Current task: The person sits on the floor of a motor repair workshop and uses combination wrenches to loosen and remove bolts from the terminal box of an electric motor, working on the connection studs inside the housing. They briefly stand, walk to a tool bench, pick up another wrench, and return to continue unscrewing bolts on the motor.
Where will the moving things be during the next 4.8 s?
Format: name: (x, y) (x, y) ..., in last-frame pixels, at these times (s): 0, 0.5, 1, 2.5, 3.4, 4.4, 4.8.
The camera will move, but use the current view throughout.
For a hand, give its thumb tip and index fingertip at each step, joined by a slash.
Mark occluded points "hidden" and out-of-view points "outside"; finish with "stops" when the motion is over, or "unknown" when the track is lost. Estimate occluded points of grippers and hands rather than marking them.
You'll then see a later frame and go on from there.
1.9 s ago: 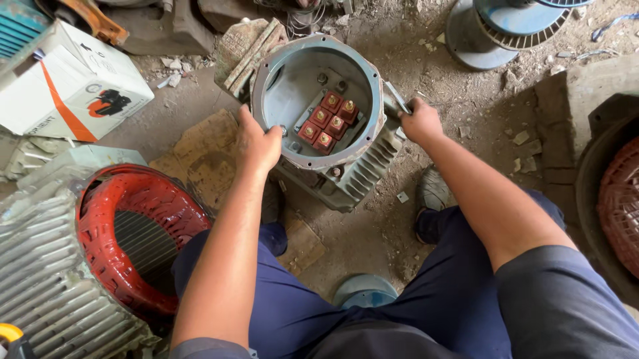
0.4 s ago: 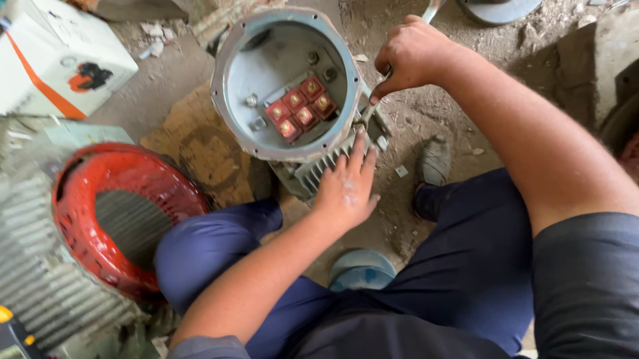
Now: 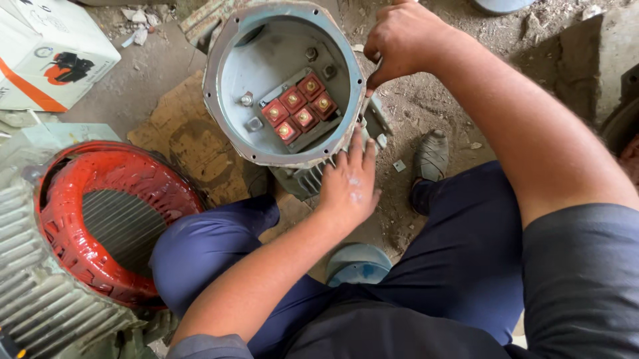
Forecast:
silver ring wrench: (379, 70) (373, 69) (377, 66) (360, 166) (364, 164) (419, 63) (394, 57)
left hand: (377, 194)/(367, 139) (365, 189)/(365, 146) (362, 176)/(361, 146) (350, 178)/(344, 142) (364, 161)/(375, 152) (377, 192)/(371, 138) (375, 188)/(364, 139)
right hand: (373, 95)/(382, 63) (375, 89)/(380, 52) (372, 94)/(380, 51) (358, 172)/(351, 171) (360, 179)/(355, 169) (397, 91)/(427, 63) (379, 85)/(399, 46)

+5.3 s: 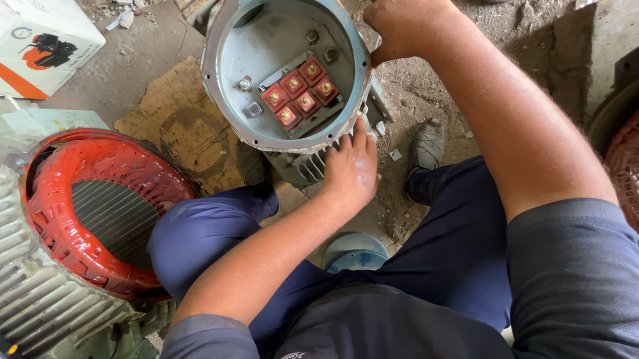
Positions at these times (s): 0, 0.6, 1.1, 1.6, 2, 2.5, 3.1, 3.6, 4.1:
silver ring wrench: (379, 46) (388, 49) (391, 44) (408, 45) (425, 48) (427, 44) (421, 46) (431, 56) (432, 65)
left hand: (373, 177)/(361, 132) (362, 170)/(357, 136) (373, 179)/(353, 139) (358, 177)/(359, 128) (377, 184)/(380, 134) (335, 135)/(300, 105) (331, 133)/(293, 111) (333, 133)/(295, 113) (348, 125)/(337, 96)
right hand: (375, 69)/(385, 28) (378, 79)/(397, 39) (377, 81)/(394, 35) (390, 78)/(419, 39) (394, 79)/(431, 47) (391, 68)/(426, 29) (387, 68)/(424, 33) (393, 77)/(437, 57) (386, 87)/(427, 67)

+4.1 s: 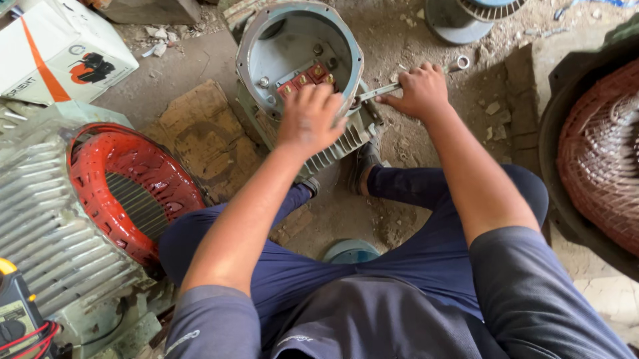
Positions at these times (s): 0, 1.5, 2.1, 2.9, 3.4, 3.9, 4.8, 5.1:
silver ring wrench: (409, 83) (412, 84) (415, 90) (417, 84) (424, 90) (445, 132) (440, 144) (407, 147)
left hand: (344, 122)/(336, 97) (354, 96)/(360, 85) (353, 96)/(359, 85) (356, 94)/(361, 81) (358, 96)/(364, 78) (347, 87)/(347, 68) (290, 107)/(268, 72) (278, 104)/(259, 73)
right hand: (374, 99)/(406, 86) (369, 100)/(400, 88) (369, 100)/(400, 90) (373, 97)/(405, 96) (388, 96)/(419, 103) (428, 136)/(437, 131) (434, 158)/(427, 151) (410, 165)/(400, 157)

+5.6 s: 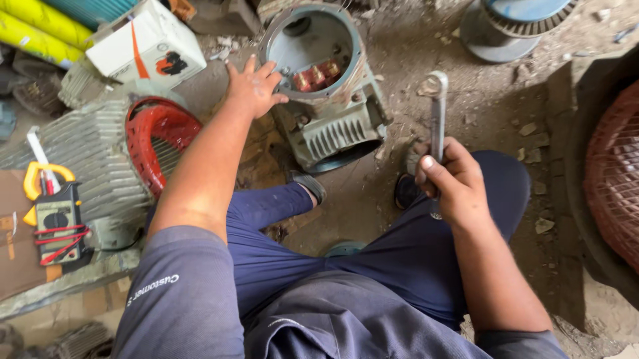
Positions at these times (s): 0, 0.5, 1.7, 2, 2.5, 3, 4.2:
silver ring wrench: (437, 145) (411, 148) (373, 61) (372, 70) (366, 72) (334, 101) (305, 85)
left hand: (285, 100)/(277, 76) (296, 100)/(286, 77) (313, 113)/(292, 90) (316, 125)/(291, 108) (308, 129)/(293, 112) (291, 99)/(288, 91) (307, 84)/(310, 79)
right hand: (424, 161)/(418, 152) (401, 155)/(396, 147) (359, 73)/(377, 68) (359, 84)/(376, 74) (376, 90)/(374, 66) (340, 105)/(329, 88) (266, 146)/(260, 128)

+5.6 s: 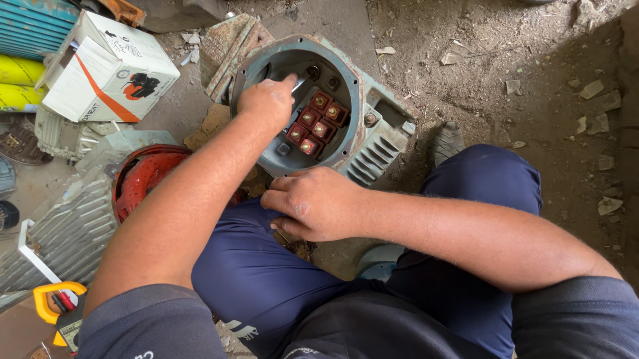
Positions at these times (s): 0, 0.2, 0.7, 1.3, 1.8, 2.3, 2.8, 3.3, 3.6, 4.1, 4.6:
silver ring wrench: (294, 90) (292, 90) (301, 130) (312, 117) (344, 114) (334, 118) (333, 125) (337, 92) (502, 47) (491, 77) (472, 85)
left hand: (290, 99)/(292, 76) (292, 97)/(289, 85) (312, 94)/(304, 107) (315, 89)/(314, 104) (320, 67)/(323, 55) (331, 65)/(333, 65) (333, 68)/(336, 74) (321, 67)/(322, 64) (328, 70)/(320, 64) (328, 68)/(314, 67) (331, 105)/(319, 93)
right hand: (279, 227)/(272, 205) (279, 228)/(272, 206) (276, 228)/(270, 206) (319, 171)/(314, 162) (380, 167)/(372, 146) (364, 170)/(356, 152) (353, 177)/(359, 164) (372, 101)/(366, 95) outside/(610, 9) (521, 21)/(528, 30) (522, 9)/(521, 16)

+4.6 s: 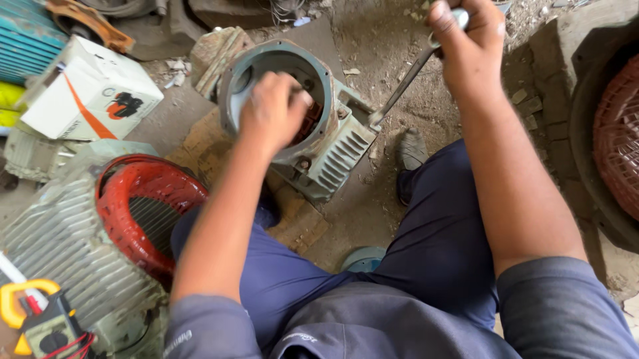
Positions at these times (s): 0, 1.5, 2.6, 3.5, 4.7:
silver ring wrench: (414, 72) (332, 173) outside outside outside
left hand: (305, 103)/(294, 95) (275, 160)/(283, 157) outside outside unknown
right hand: (439, 11)/(440, 19) (364, 200)/(352, 202) outside/(102, 174) (327, 296)/(306, 296) outside

